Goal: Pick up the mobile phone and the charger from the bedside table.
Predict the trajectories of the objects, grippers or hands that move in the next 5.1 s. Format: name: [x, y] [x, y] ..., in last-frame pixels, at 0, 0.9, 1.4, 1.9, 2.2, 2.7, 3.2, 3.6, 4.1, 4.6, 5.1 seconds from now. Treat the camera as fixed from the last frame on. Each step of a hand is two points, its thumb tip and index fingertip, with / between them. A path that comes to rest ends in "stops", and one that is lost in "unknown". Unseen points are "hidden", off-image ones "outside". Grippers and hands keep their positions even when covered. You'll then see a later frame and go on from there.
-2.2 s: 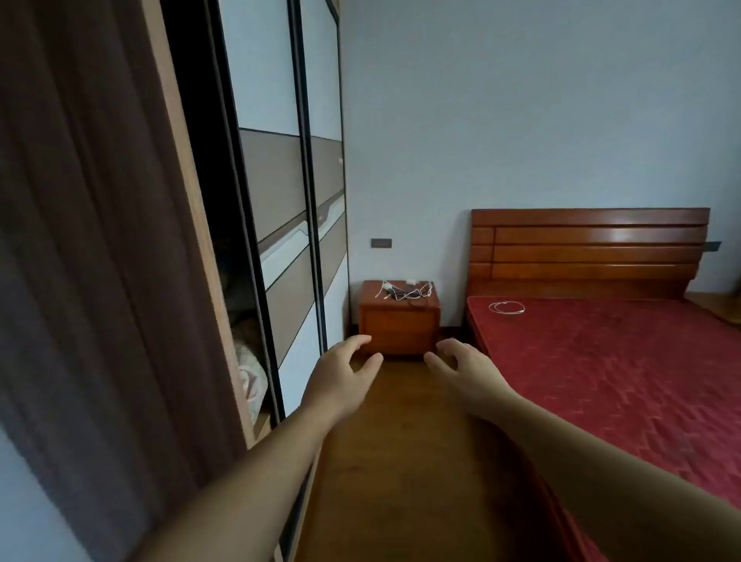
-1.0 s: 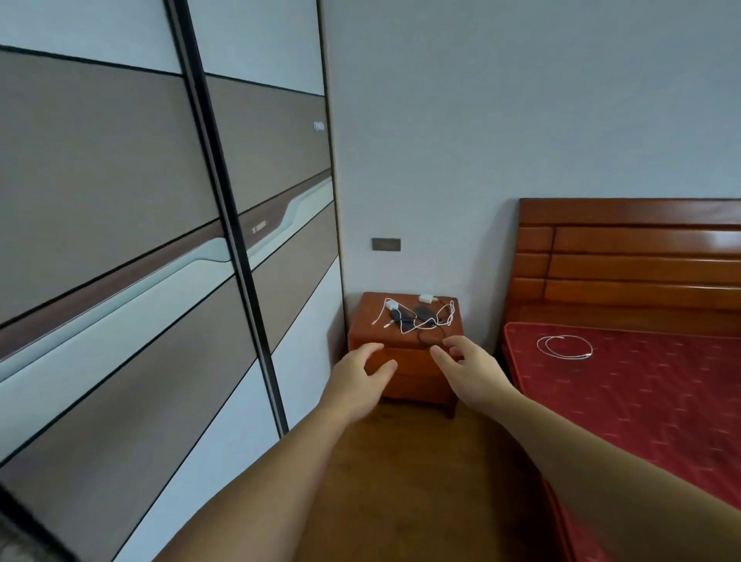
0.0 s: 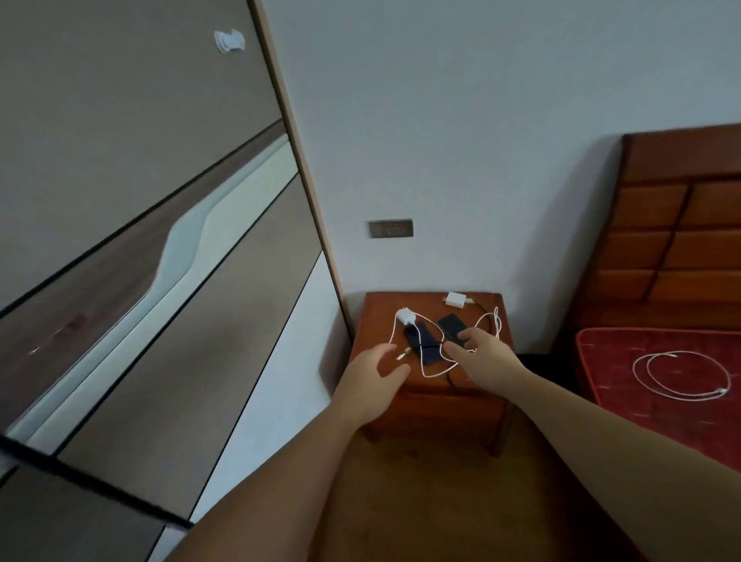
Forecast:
purple mobile phone: [424, 344] [424, 344] [424, 344] [424, 344] [424, 344] [424, 344] [424, 344] [424, 344] [426, 341] [416, 334] [406, 300]
white charger with black cable: [456, 300] [456, 300] [456, 300] [454, 300] [452, 268] [446, 209] [428, 252] [420, 264] [417, 268] [414, 262] [420, 234]
left hand: [410, 360]/[399, 340] [449, 273]/[444, 271] [449, 287]/[447, 286] [448, 301]/[445, 300] [447, 293]/[444, 291] [429, 277]/[431, 278] [416, 328]/[412, 332] [435, 334]/[398, 331] [425, 318]/[414, 330] [413, 322]/[411, 325] [404, 290]/[400, 291]
right hand: [444, 339]/[457, 330] [471, 264]/[483, 264] [461, 287]/[463, 285] [454, 305]/[459, 299] [449, 270]/[455, 270] [442, 212]/[446, 214] [424, 255]/[429, 253] [417, 267]/[422, 264] [414, 270]/[419, 266] [410, 265]/[416, 260] [417, 237]/[422, 232]

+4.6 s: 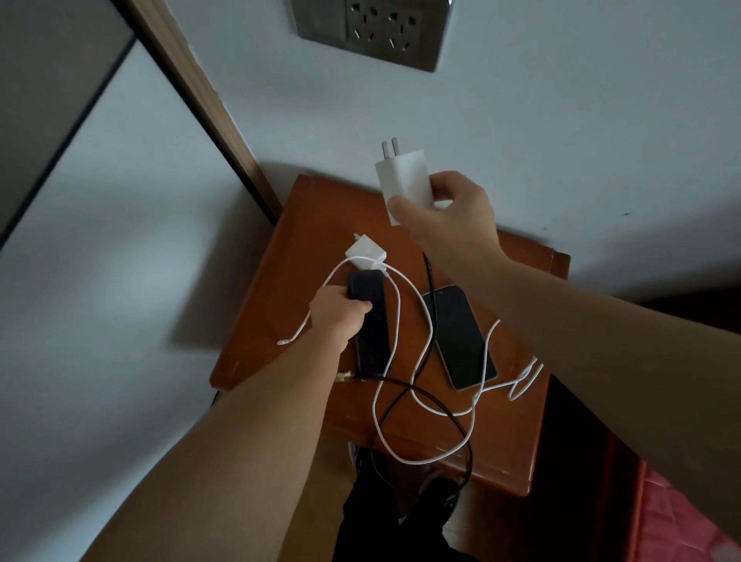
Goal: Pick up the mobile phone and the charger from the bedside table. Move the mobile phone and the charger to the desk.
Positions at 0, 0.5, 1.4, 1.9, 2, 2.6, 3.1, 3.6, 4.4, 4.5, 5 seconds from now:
purple mobile phone: [370, 323] [357, 281] hidden hidden hidden hidden hidden hidden hidden hidden hidden
white charger with black cable: [405, 185] [466, 105] hidden hidden hidden hidden hidden hidden hidden hidden hidden
left hand: [369, 302]/[364, 304] [356, 257]/[348, 249] unknown
right hand: [391, 197]/[415, 178] [441, 128]/[476, 96] unknown

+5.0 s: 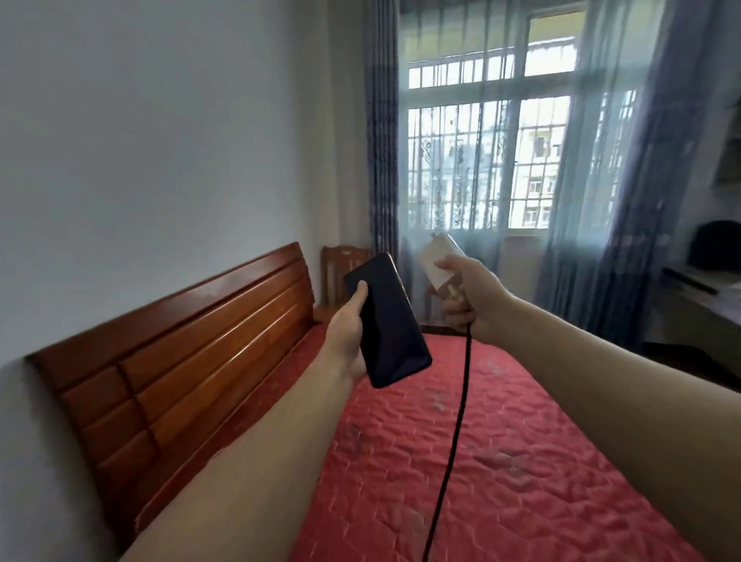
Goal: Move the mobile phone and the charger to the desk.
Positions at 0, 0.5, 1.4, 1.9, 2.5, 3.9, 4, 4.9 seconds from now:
purple mobile phone: [389, 321] outside outside outside outside outside outside [715, 213]
white charger with black cable: [441, 261] outside outside outside outside outside outside [731, 198]
left hand: [369, 284]/[397, 296] [721, 288]/outside outside outside outside outside outside [715, 212]/[712, 215]
right hand: [434, 264]/[435, 281] outside outside outside outside outside outside [729, 200]/[726, 202]

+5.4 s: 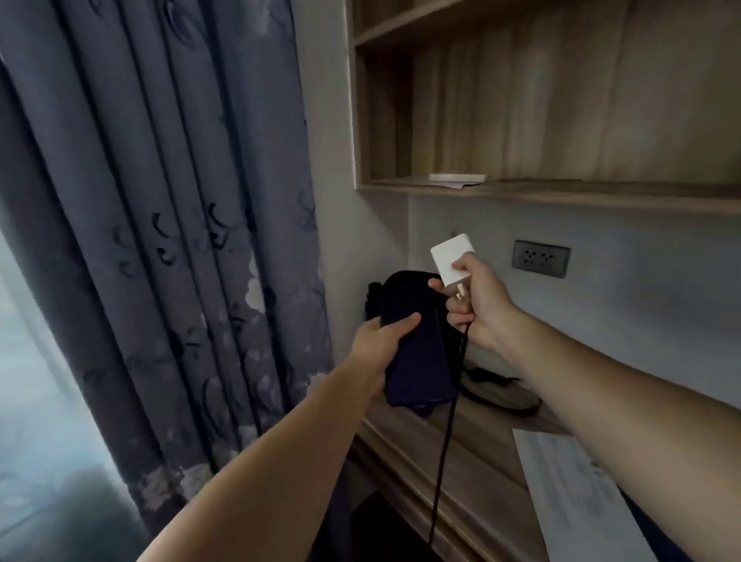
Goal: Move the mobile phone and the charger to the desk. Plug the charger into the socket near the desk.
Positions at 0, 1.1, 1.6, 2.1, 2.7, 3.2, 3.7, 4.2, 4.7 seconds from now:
purple mobile phone: [417, 348] [479, 432] [479, 464] [472, 462] [474, 444] stops
white charger with black cable: [454, 258] [523, 332] [509, 352] [508, 358] [516, 292] [528, 261] [535, 262] stops
left hand: [424, 315]/[417, 320] [478, 404]/[480, 399] [470, 429]/[476, 426] [469, 430]/[473, 430] [498, 321]/[520, 345] [518, 280]/[522, 299] [525, 261]/[536, 283] [529, 262]/[535, 285] [532, 257]/[534, 284]
right hand: [452, 268]/[441, 271] [522, 337]/[522, 342] [507, 356]/[502, 359] [516, 358]/[497, 366] [510, 293]/[508, 299] [523, 260]/[522, 269] [531, 263]/[526, 273] stops

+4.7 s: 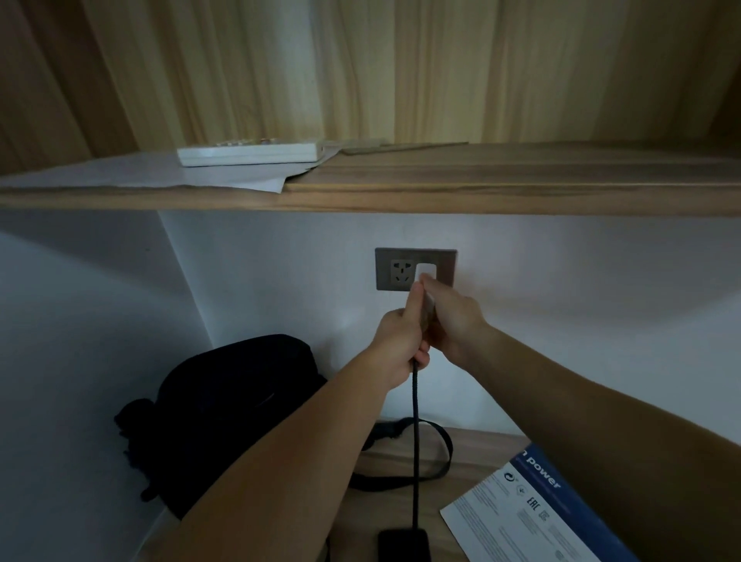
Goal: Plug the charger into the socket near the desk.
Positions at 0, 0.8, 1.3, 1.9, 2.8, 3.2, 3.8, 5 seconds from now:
left hand: [419, 282]/[434, 326] [408, 281]/[423, 324] [425, 271]/[431, 314] [422, 354]/[446, 378] outside outside outside outside
right hand: [415, 280]/[415, 299] [404, 278]/[409, 295] [420, 267]/[426, 288] [431, 346]/[422, 368] outside outside outside outside

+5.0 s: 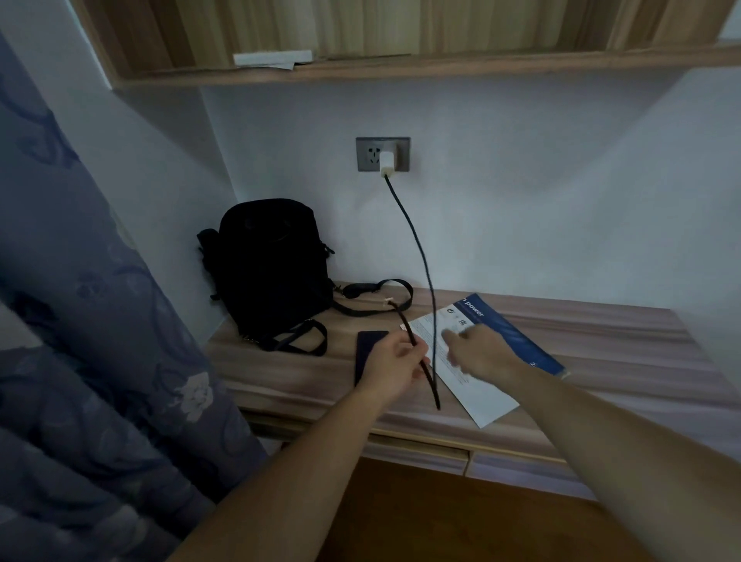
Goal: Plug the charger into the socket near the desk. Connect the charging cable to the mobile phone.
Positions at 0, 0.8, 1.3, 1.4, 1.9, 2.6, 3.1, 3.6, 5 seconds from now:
purple mobile phone: [368, 352] [368, 352] [368, 352] [368, 352] [373, 360] [380, 359] [393, 368] [430, 380] [431, 379]
left hand: [423, 343]/[425, 345] [408, 343]/[422, 342] [379, 340]/[383, 338] [365, 345]/[371, 344] [361, 377]/[357, 370] [370, 380]/[397, 352] [412, 395]/[424, 359] [460, 401]/[463, 363] [469, 400]/[466, 362]
right hand: [444, 329]/[452, 363] [423, 320]/[415, 325] [373, 355]/[363, 358] [371, 358]/[363, 364] [379, 378]/[372, 378] [411, 381]/[412, 379] [457, 365]/[459, 360] [489, 382]/[487, 386] [489, 384]/[481, 378]

